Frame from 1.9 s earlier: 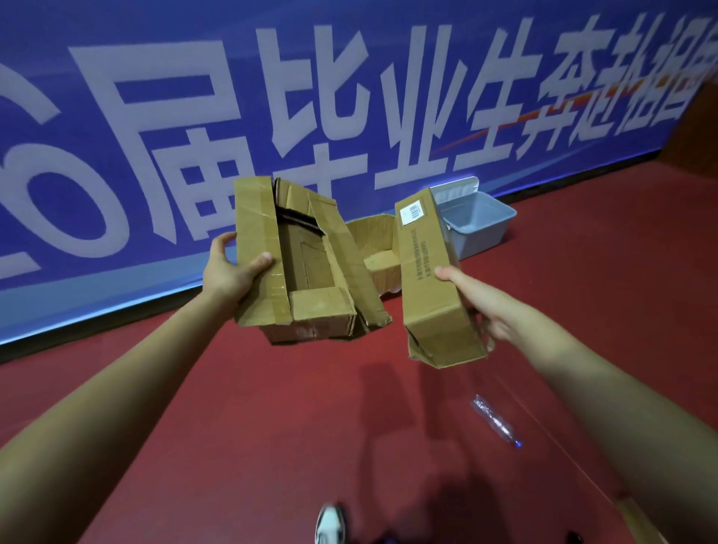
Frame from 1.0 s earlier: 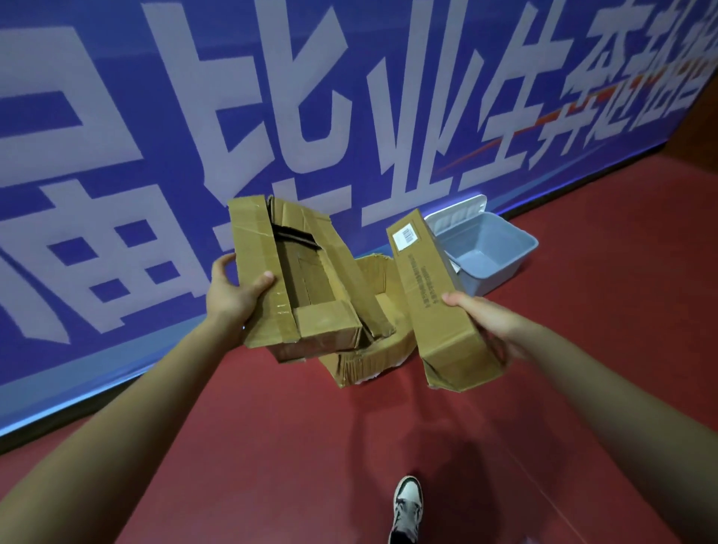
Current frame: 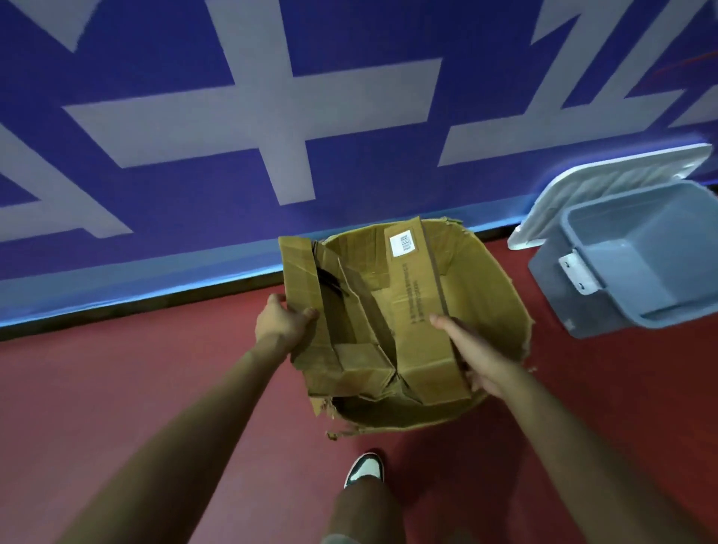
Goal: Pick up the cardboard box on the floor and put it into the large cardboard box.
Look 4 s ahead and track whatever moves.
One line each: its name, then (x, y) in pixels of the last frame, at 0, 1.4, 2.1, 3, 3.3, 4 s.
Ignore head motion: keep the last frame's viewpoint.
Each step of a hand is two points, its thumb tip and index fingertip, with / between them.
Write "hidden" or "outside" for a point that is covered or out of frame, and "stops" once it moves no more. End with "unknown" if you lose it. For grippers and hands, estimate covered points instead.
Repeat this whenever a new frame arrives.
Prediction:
open cardboard box with loose flaps: (337, 323) (330, 337) (328, 336) (341, 393) stops
long cardboard box with barcode label: (424, 312) (361, 329) (356, 334) (372, 376) stops
left hand: (317, 307)/(290, 296) (350, 348)/(323, 326) (347, 349)/(326, 336) (421, 344)/(418, 343) (530, 475)/(512, 449) unknown
right hand: (430, 314)/(427, 320) (371, 335)/(374, 326) (358, 343)/(366, 316) (504, 356)/(497, 367) (707, 508)/(667, 506) unknown

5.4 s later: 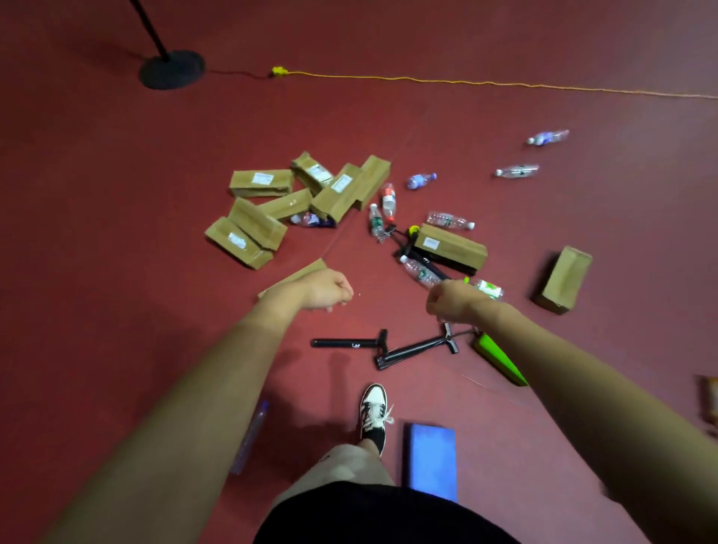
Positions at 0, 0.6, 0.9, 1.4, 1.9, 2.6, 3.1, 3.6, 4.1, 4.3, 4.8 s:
long cardboard box with barcode label: (450, 248) (450, 248) (450, 248) (450, 248) (445, 246) (442, 248) (443, 248) (474, 214) (489, 158) (477, 161) (508, 159)
creased taped cardboard box: (563, 279) (563, 279) (563, 279) (563, 279) (563, 279) (551, 274) (547, 278) (549, 251) (584, 183) (587, 165) (629, 152)
left hand: (348, 295)/(350, 303) (476, 194)/(475, 199) (501, 183)/(502, 188) (497, 209)/(497, 210) (474, 261)/(480, 242) (471, 259)/(476, 245) (473, 260)/(478, 245) (512, 207)/(508, 196) (550, 126)/(526, 123) (536, 121)/(509, 112) (589, 95)/(532, 90)
right hand: (432, 305)/(432, 313) (545, 239)/(541, 249) (580, 240)/(572, 251) (555, 261)/(551, 268) (525, 279)/(536, 281) (521, 286)/(536, 289) (530, 285)/(553, 287) (548, 246)/(546, 261) (586, 171)/(588, 198) (591, 153)/(593, 179) (648, 139)/(632, 163)

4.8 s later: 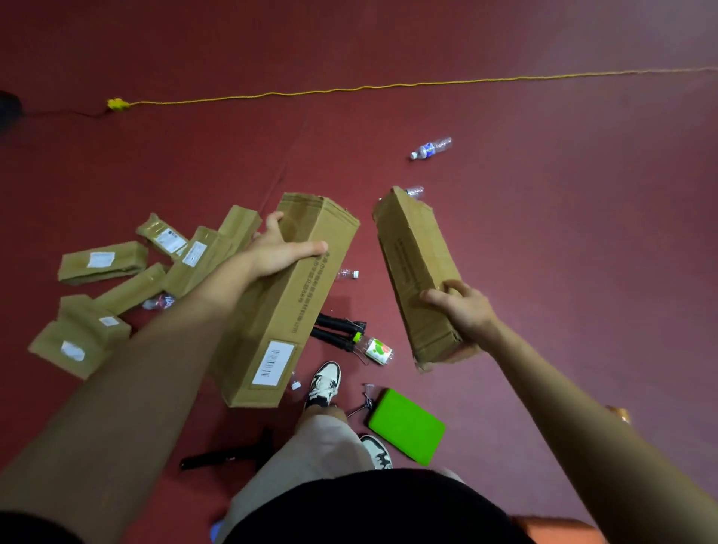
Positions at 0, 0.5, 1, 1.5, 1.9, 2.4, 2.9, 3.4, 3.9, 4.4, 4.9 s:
long cardboard box with barcode label: (283, 301) (187, 436) outside outside hidden hidden hidden hidden hidden outside outside
creased taped cardboard box: (424, 278) (328, 347) outside outside hidden hidden hidden hidden hidden outside outside
left hand: (330, 244)/(286, 212) (202, 382)/(141, 343) outside unknown
right hand: (421, 289)/(435, 284) (326, 363)/(336, 357) outside unknown

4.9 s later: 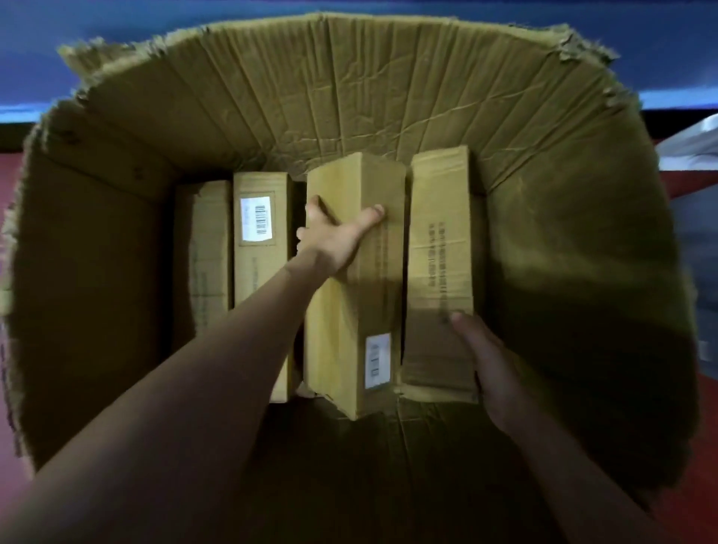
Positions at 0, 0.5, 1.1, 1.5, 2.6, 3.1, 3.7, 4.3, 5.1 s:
long cardboard box with barcode label: (353, 286) (342, 272) (330, 284) (316, 275) (318, 282) (294, 317) stops
creased taped cardboard box: (441, 275) (418, 264) (395, 270) (382, 274) (375, 279) (369, 302) stops
left hand: (385, 206)/(320, 195) (369, 238)/(323, 221) (316, 257)/(317, 229) (306, 245)/(311, 232) (309, 244)/(306, 219) (171, 391)/(247, 348) unknown
right hand: (448, 316)/(435, 305) (414, 327)/(418, 293) unknown

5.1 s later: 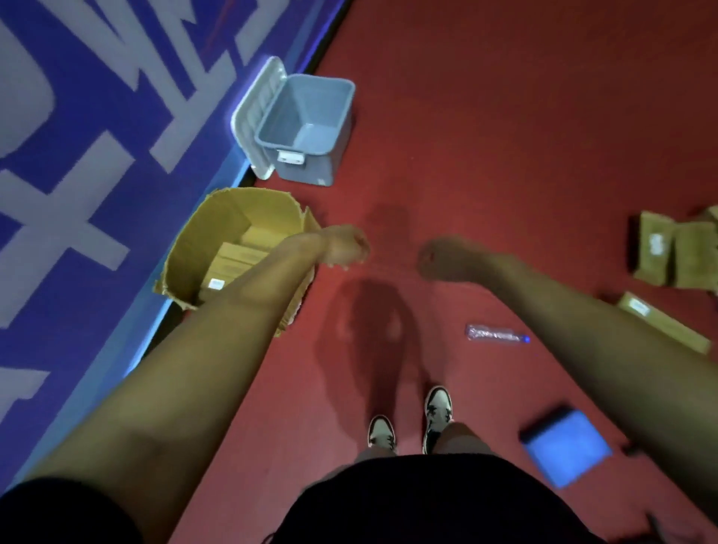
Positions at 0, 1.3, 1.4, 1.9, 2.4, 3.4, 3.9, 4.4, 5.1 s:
narrow cardboard box with two white labels: (664, 322) (664, 322) (664, 322) (664, 322) (664, 322) (664, 322) (644, 327) (671, 318) outside
left hand: (362, 257)/(368, 263) outside outside outside outside (688, 300)/(661, 309) (669, 312)/(628, 312) (687, 307)/(657, 298) outside
right hand: (424, 267)/(423, 272) outside outside outside outside outside outside outside outside

